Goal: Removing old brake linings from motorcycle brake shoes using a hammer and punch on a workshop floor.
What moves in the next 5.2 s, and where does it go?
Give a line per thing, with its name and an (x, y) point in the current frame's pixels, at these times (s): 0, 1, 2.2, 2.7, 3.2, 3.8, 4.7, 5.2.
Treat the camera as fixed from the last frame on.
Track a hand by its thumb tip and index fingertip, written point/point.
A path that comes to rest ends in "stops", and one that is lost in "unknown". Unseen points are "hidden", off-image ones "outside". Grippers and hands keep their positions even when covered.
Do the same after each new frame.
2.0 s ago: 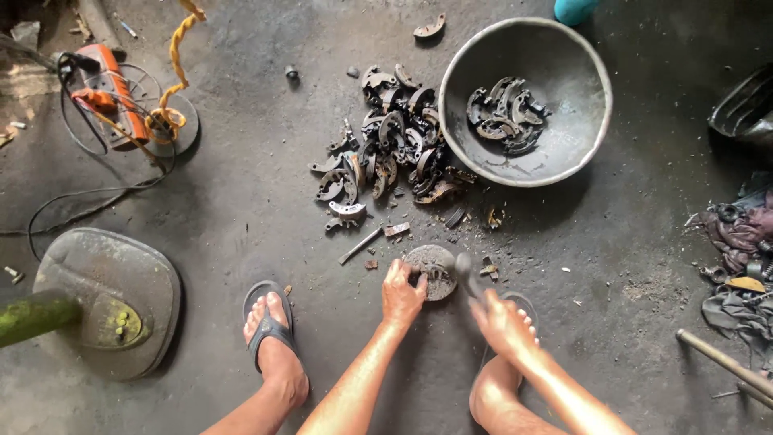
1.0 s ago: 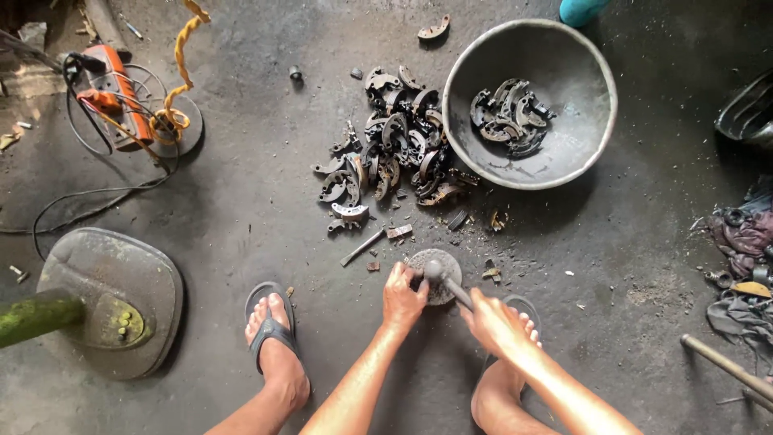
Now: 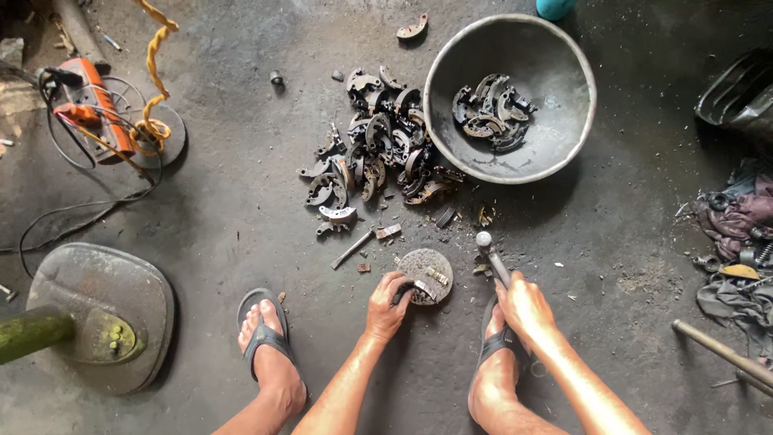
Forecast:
hammer: (493, 256) (498, 263) (486, 271) (488, 270) (486, 270) (463, 275) (461, 266) (454, 279)
curved brake shoe: hidden hidden hidden (368, 166) (417, 266) (425, 267) stops
left hand: (412, 292)/(408, 281) (359, 192)/(354, 187) (362, 144)/(341, 115) (370, 176)/(367, 160) (418, 273)/(411, 257) (431, 283)/(423, 274) (429, 285)/(424, 278) (429, 286)/(424, 282)
right hand: (498, 281)/(512, 285) (501, 287)/(516, 291) (484, 294)/(493, 299) (486, 294)/(495, 305) (485, 295)/(495, 303) (466, 301)/(479, 297) (461, 288)/(471, 282) (459, 302)/(468, 295)

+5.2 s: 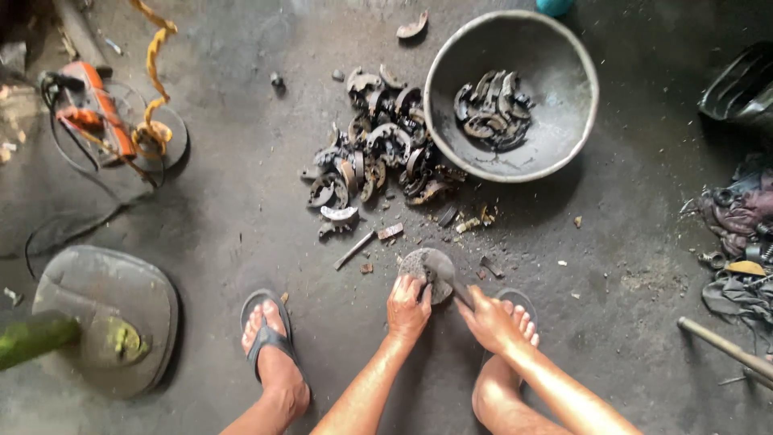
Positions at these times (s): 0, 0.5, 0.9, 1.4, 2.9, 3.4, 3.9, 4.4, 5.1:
hammer: (453, 280) (457, 276) (464, 283) (453, 285) (452, 276) (460, 290) (452, 282) (462, 284) (500, 264)
curved brake shoe: (425, 271) (423, 273) (421, 274) (418, 275) (415, 282) (416, 278) (417, 283) (420, 281) (420, 289)
left hand: (428, 288)/(423, 284) (427, 290)/(420, 287) (418, 282)/(416, 262) (423, 280)/(413, 275) stops
right hand: (459, 303)/(468, 296) (461, 299)/(472, 294) (468, 307)/(479, 301) (462, 311)/(473, 302) (461, 301)/(474, 299) (464, 311)/(472, 299) (465, 310)/(476, 300) (464, 307)/(477, 296) (496, 290)/(506, 295)

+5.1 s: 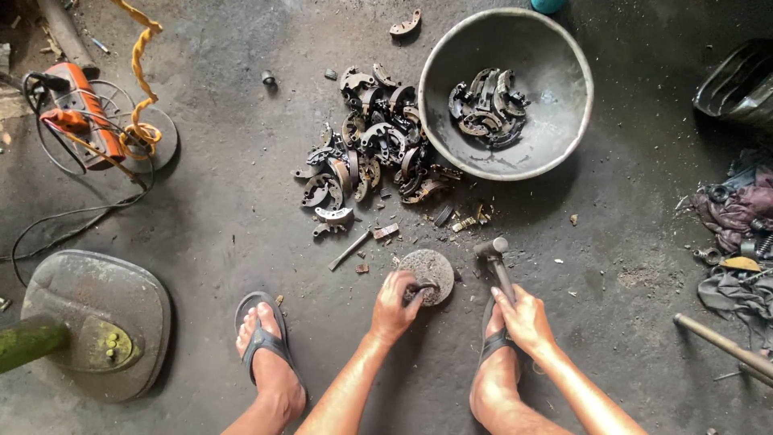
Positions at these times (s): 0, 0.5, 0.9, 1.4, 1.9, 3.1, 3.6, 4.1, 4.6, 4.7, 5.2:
hammer: (499, 265) (499, 260) (528, 243) (533, 245) (536, 251) (511, 265) (484, 262) (449, 277) (448, 250) (464, 263) (449, 281)
metal punch rod: (349, 250) (349, 250) (349, 250) (349, 250) (361, 255) (420, 270) (423, 274) (416, 274) (426, 269) (428, 270) (421, 273)
left hand: (422, 295)/(414, 280) (423, 288)/(414, 264) (424, 282)/(419, 272) (424, 281)/(417, 274) (354, 257)/(351, 252) (429, 275)/(430, 260) (427, 281)/(431, 269) (423, 281)/(434, 264) (428, 283)/(435, 266) (432, 282)/(436, 269) (424, 283)/(434, 267)
right hand: (495, 290)/(504, 296) (497, 283)/(507, 290) (529, 267)/(545, 269) (539, 269)/(553, 272) (546, 276)/(551, 275) (514, 292)/(531, 304) (486, 292)/(502, 294) (463, 309)/(480, 308) (457, 290)/(474, 283) (461, 296)/(472, 269) (463, 314)/(479, 312)

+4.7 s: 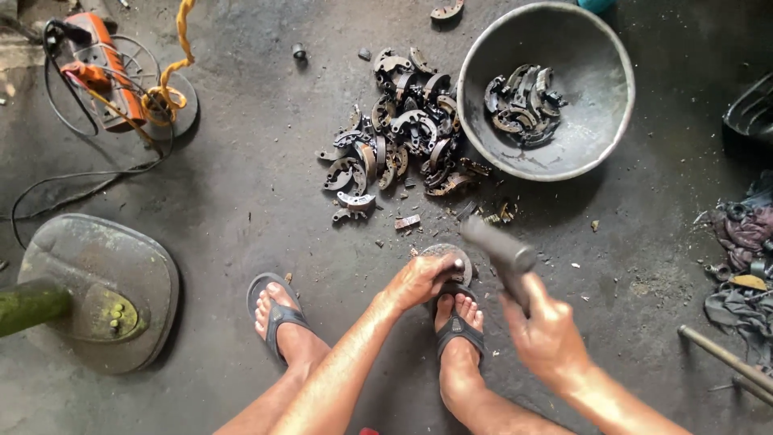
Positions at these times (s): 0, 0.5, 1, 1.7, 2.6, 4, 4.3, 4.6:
hammer: (507, 263) (480, 278) (498, 256) (508, 270) (506, 278) (513, 272) (530, 257) (542, 261)
metal punch rod: (453, 266) (444, 268) (447, 270) (463, 280) (462, 277) (462, 273) (436, 252) (428, 267)
left hand: (455, 277)/(460, 264) (446, 277)/(457, 263) (450, 278)/(454, 268) (456, 290)/(470, 276) (456, 286)/(468, 274) (454, 285)/(467, 276) (449, 263)/(456, 255) (431, 270)/(432, 264)
right hand: (504, 296)/(513, 269) (493, 312)/(507, 311) (502, 293)/(520, 298) (514, 305)/(522, 313) (513, 314)/(525, 320) (515, 304)/(531, 323) (532, 292)/(543, 307) (545, 284)/(562, 295)

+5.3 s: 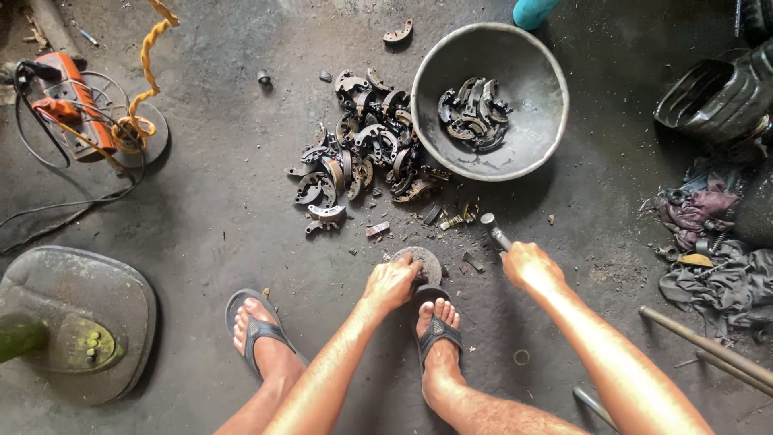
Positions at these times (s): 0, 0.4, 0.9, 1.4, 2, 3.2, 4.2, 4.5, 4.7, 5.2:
hammer: (496, 232) (496, 233) (497, 231) (499, 233) (508, 244) (483, 280) (466, 272) (459, 272) (466, 258) (464, 261)
metal punch rod: (411, 266) (397, 268) (399, 280) (399, 287) (425, 263) (436, 270) (427, 271) (426, 273) (419, 266) (427, 272)
left hand: (410, 287)/(419, 270) (413, 271)/(412, 253) (407, 285)/(404, 272) (404, 291)/(405, 280) (427, 267)/(429, 255) (436, 279)/(440, 267) (430, 276)/(437, 262) (428, 273)/(434, 259) (424, 272)/(425, 260) (427, 279)/(432, 263)
right hand: (501, 255)/(516, 260) (501, 256)/(515, 260) (503, 256)/(516, 259) (506, 256)/(519, 258) (509, 266)/(526, 279) (482, 307)/(487, 310) (474, 299)/(487, 305) (467, 298)/(484, 303) (473, 288)/(485, 291) (472, 291)/(489, 298)

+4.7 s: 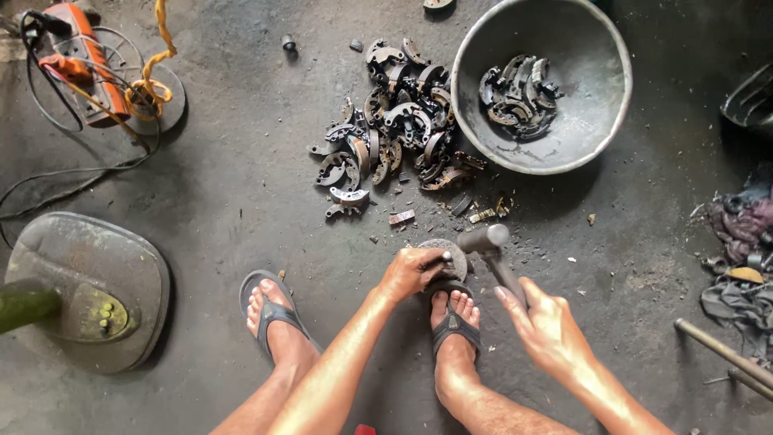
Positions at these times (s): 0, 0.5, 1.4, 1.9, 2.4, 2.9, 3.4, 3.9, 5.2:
hammer: (496, 260) (493, 262) (481, 278) (487, 265) (485, 264) (483, 262) (490, 253) (476, 258) (467, 272)
metal punch rod: (440, 259) (449, 266) (442, 278) (448, 266) (446, 264) (444, 265) (443, 261) (437, 265) (435, 277)
left hand: (445, 266)/(447, 253) (448, 274)/(455, 258) (446, 280)/(454, 267) (450, 272)/(451, 259) (452, 271)/(457, 259) (447, 272)/(453, 259) (447, 268)/(449, 255) (441, 274)/(443, 262) (440, 280)/(440, 272)
right hand: (502, 293)/(513, 295) (500, 296)/(516, 303) (492, 308)/(511, 313) (494, 298)/(507, 296) (493, 296)/(507, 295) (493, 295)/(510, 300) (493, 290)/(502, 287) (486, 288)/(506, 293) (479, 304)/(494, 302)

